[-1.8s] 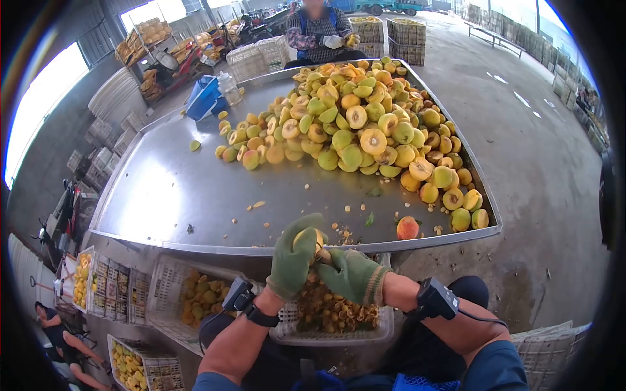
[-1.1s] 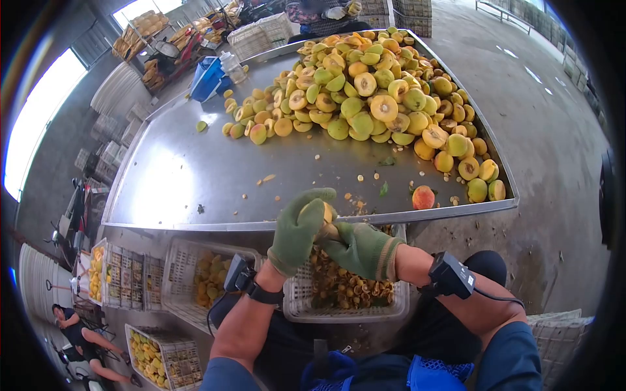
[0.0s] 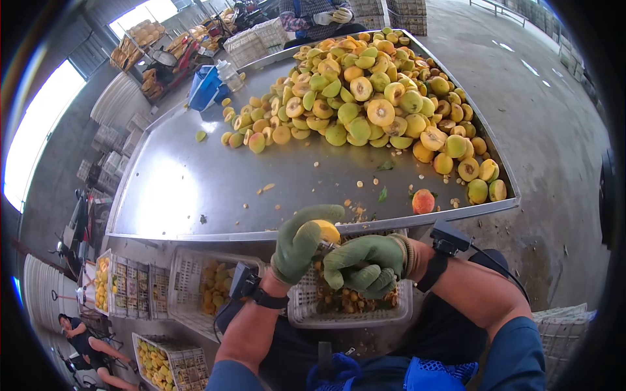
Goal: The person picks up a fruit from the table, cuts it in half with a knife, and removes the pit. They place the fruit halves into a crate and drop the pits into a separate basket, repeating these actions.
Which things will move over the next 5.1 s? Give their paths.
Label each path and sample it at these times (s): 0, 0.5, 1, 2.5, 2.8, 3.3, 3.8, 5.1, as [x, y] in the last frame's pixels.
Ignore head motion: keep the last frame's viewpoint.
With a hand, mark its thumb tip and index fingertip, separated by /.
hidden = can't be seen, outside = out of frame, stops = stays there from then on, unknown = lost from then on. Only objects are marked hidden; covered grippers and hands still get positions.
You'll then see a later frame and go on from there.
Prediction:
pitting knife: [331, 248] [330, 254] [329, 260] [404, 194] [355, 234] [340, 240] [344, 246] [337, 252]
red-blushed peach half with leaf: [423, 202] [423, 202] [423, 202] [337, 205] [329, 228] [321, 236] [327, 235] [315, 245]
left hand: [313, 226]/[332, 212] [308, 233]/[328, 218] [305, 228]/[338, 216] [351, 226]/[348, 190] [337, 239]/[337, 206] [319, 244]/[315, 211] [299, 216]/[331, 212] [321, 233]/[336, 219]
right hand: [332, 259]/[336, 287] [334, 262]/[340, 289] [336, 266]/[344, 295] [397, 205]/[406, 205] [351, 245]/[364, 238] [334, 250]/[344, 243] [342, 255]/[351, 247] [338, 258]/[342, 283]

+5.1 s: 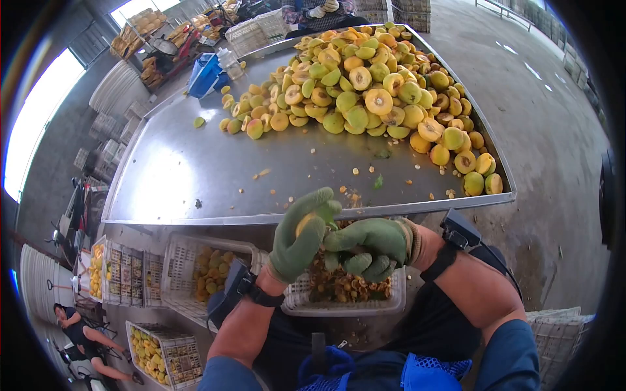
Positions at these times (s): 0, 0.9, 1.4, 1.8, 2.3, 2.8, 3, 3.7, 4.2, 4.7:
pitting knife: [331, 233] [324, 242] [320, 246] [332, 264] [359, 268] [378, 230] [392, 188] [345, 205] [341, 215] [336, 223]
yellow-orange peach half: hidden hidden hidden hidden hidden hidden [343, 133] [324, 197] [331, 204] [330, 207]
left hand: [315, 212]/[330, 200] [295, 218]/[309, 197] [285, 213]/[327, 208] [276, 202]/[317, 209] [229, 248]/[223, 243] [372, 111]/[348, 99] [345, 142]/[343, 126] [310, 184]/[328, 179] [320, 192]/[330, 186] [317, 199]/[321, 189]
right hand: [331, 239]/[335, 264] [324, 244]/[333, 270] [321, 254]/[327, 282] [336, 268]/[351, 280] [362, 276]/[361, 267] [379, 236]/[385, 234] [389, 197]/[399, 198] [339, 214]/[350, 208] [339, 227]/[351, 221] [331, 237]/[337, 234]

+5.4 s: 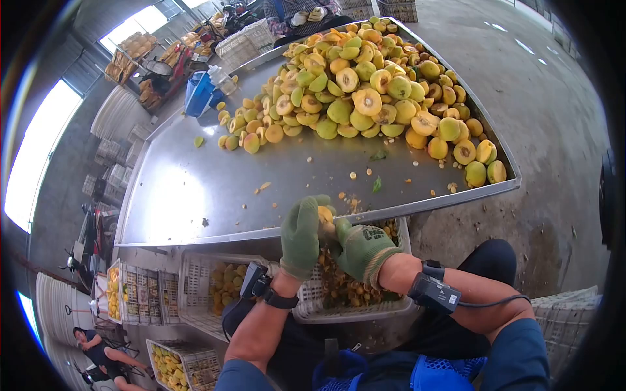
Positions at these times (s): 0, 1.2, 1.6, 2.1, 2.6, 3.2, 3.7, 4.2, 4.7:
pitting knife: [331, 230] [331, 232] [337, 229] [337, 231] hidden hidden hidden [347, 229] [343, 238]
yellow-orange peach half: [324, 218] [325, 216] [329, 214] hidden hidden hidden [334, 235] hidden hidden
left hand: [307, 202]/[324, 201] [312, 203]/[322, 200] [316, 204]/[329, 200] [331, 217]/[327, 203] [329, 212]/[332, 207] [339, 226]/[337, 214] [342, 230]/[343, 219] [340, 220]/[345, 218] [337, 217]/[341, 223]
right hand: [331, 246]/[339, 236] [324, 245]/[325, 249] [331, 243]/[331, 244] [326, 256]/[325, 255] [335, 254]/[336, 255] [333, 259]/[338, 261] [339, 265]/[343, 270] [348, 258]/[340, 256] [330, 250]/[331, 248]

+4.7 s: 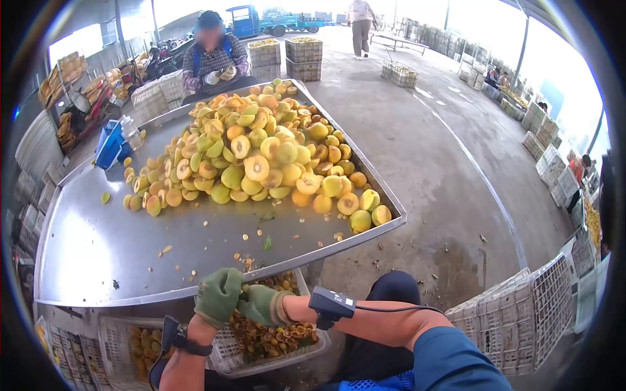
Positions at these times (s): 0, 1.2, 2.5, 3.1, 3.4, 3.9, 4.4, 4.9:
pitting knife: [244, 293] hidden [234, 297] [230, 293] [234, 293] [236, 295] [233, 297] [235, 300]
left hand: [234, 274]/[239, 280] [229, 266]/[235, 265] [217, 270]/[238, 272] [219, 272]/[232, 265] [218, 267]/[231, 266] [217, 270]/[240, 272] [211, 266]/[234, 271] [211, 271]/[233, 269]

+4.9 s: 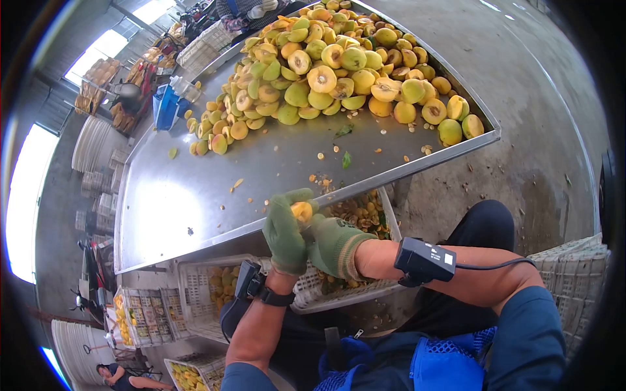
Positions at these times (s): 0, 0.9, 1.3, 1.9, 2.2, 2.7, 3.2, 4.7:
pitting knife: [307, 230] hidden hidden hidden hidden hidden [303, 230] [295, 222]
yellow-orange peach half: [301, 212] [304, 210] [303, 209] [299, 212] [301, 212] [303, 215] [301, 217] [289, 206]
left hand: [273, 199]/[302, 194] [291, 198]/[303, 195] [287, 196]/[301, 193] [284, 201]/[299, 194] [286, 204]/[298, 196] [291, 207]/[303, 198] [280, 210]/[298, 199] [263, 200]/[288, 186]
right hand: [308, 245]/[311, 241] [306, 243]/[308, 235] [306, 246]/[308, 239] [302, 247]/[302, 239] [301, 251]/[300, 246] [297, 254]/[297, 252] [303, 262]/[308, 269] [293, 247]/[299, 250]

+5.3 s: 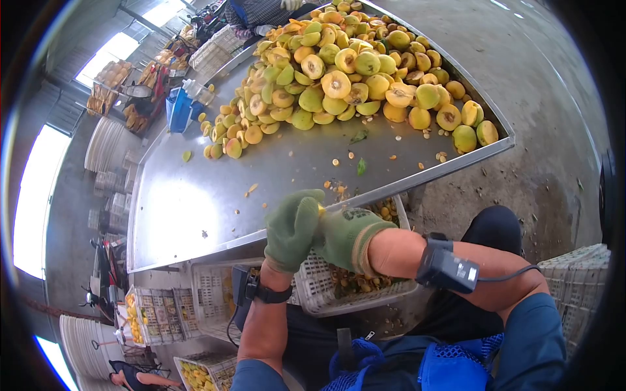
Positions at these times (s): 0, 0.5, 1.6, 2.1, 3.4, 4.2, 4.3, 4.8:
pitting knife: hidden hidden [341, 249] [352, 256] [392, 205] [323, 216] [326, 217] [326, 195]
yellow-orange peach half: [320, 210] [315, 213] [210, 281] hidden hidden hidden hidden hidden
green-skinned peach half: [302, 119] [302, 119] [302, 119] [302, 119] [302, 127] [296, 218] [302, 217] [321, 218]
left hand: [308, 199]/[317, 197] [306, 193]/[314, 207] [197, 274]/[206, 268] [265, 278]/[260, 273] [317, 131]/[300, 125] [304, 219]/[307, 190] [299, 214]/[312, 190] [294, 209]/[326, 210]
right hand: [322, 239]/[327, 236] [326, 243]/[332, 234] [338, 262]/[352, 254] [350, 269]/[363, 261] [388, 221]/[399, 217] [314, 229]/[315, 216] [318, 228]/[316, 210] [324, 206]/[332, 197]

